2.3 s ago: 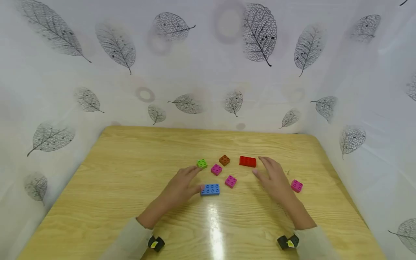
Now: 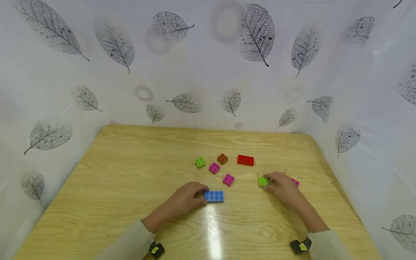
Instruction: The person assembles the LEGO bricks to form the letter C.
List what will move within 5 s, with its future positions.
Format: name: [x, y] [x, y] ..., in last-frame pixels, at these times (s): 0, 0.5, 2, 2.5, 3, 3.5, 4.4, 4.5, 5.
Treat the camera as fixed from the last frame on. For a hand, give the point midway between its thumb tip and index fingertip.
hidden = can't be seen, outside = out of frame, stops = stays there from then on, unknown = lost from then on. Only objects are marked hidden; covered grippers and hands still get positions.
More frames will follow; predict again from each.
long blue LEGO brick: [214, 196] [221, 198] [228, 200] stops
lime green square LEGO brick: [263, 182] [258, 188] [242, 198] stops
left hand: [208, 196] [215, 198] [224, 201] stops
right hand: [264, 182] [258, 188] [241, 199] stops

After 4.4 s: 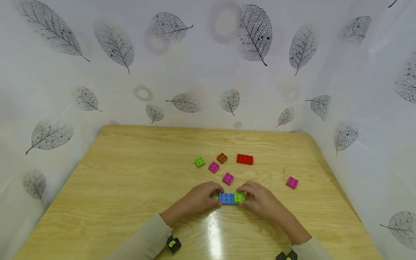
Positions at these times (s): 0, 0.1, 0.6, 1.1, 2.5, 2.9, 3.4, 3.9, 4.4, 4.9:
magenta square LEGO brick: [228, 178] [228, 178] [228, 178] [228, 178] [224, 179] [221, 182] [217, 189] [217, 194] stops
left hand: [223, 199] [223, 199] [224, 198] [227, 179] [225, 180] [223, 183] [218, 189] [220, 196] stops

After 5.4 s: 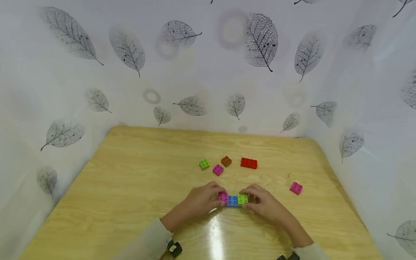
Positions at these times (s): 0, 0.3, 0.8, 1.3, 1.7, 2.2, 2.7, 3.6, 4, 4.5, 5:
lime green square LEGO brick: [204, 165] [204, 165] [204, 165] [204, 165] [205, 164] [204, 164] [205, 166] [220, 189] [223, 194] stops
left hand: [226, 199] [226, 200] [212, 175] [203, 160] [204, 162] [205, 164] [206, 166] [220, 189] [224, 195] stops

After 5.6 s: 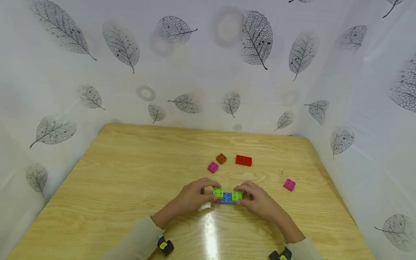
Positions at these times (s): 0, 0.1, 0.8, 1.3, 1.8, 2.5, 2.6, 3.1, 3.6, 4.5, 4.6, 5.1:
magenta square LEGO brick: [213, 167] [213, 167] [213, 167] [213, 167] [213, 167] [211, 167] [210, 168] [209, 167] [213, 175] [218, 188] stops
left hand: [219, 193] [219, 193] [212, 173] [210, 164] [213, 167] [212, 168] [212, 168] [211, 168] [215, 175] [221, 191] stops

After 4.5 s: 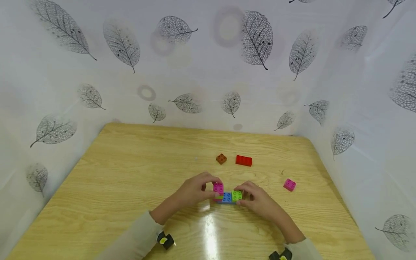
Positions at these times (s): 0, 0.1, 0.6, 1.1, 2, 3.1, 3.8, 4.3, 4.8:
brown square LEGO brick: [221, 159] [221, 159] [221, 159] [221, 159] [221, 159] [221, 158] [221, 162] [217, 164] [215, 167]
left hand: [221, 191] [221, 191] [222, 191] [222, 191] [218, 164] [222, 158] [221, 162] [218, 164] [217, 167]

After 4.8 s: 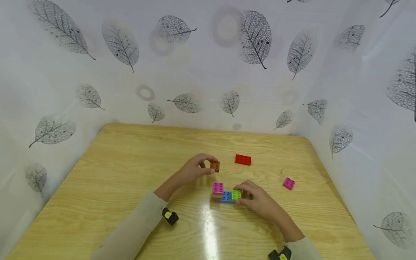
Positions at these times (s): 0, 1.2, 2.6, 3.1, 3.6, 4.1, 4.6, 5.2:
brown square LEGO brick: [214, 166] [218, 184] stops
left hand: [216, 167] [219, 186] stops
right hand: [234, 196] [234, 196] [234, 196] [235, 190] [223, 186] stops

